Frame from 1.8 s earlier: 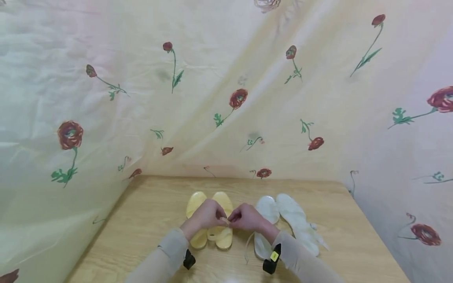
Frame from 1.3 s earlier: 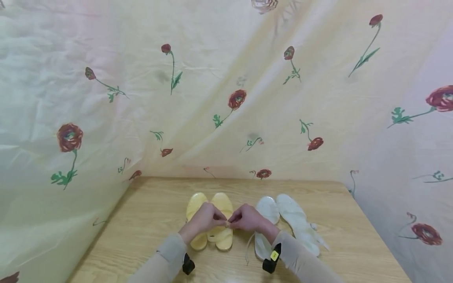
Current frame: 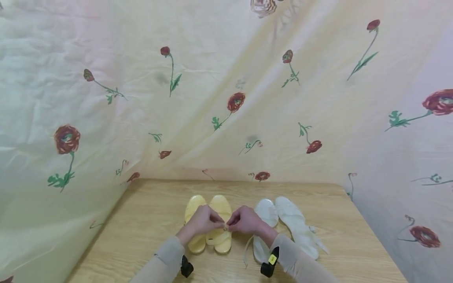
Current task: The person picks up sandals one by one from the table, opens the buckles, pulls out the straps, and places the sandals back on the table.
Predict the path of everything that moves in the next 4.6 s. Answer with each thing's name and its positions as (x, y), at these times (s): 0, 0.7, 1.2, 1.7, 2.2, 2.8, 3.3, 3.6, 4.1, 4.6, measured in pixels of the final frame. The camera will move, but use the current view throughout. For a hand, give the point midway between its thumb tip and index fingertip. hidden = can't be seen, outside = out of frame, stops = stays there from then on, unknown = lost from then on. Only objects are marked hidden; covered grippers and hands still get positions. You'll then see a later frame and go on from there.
left hand: (233, 225) (234, 226) (234, 227) (233, 228) (234, 220) (223, 228) (226, 229) stops
right hand: (235, 228) (235, 228) (235, 229) (237, 229) (234, 225) (248, 216) (230, 228) (228, 229) (232, 228) (235, 228)

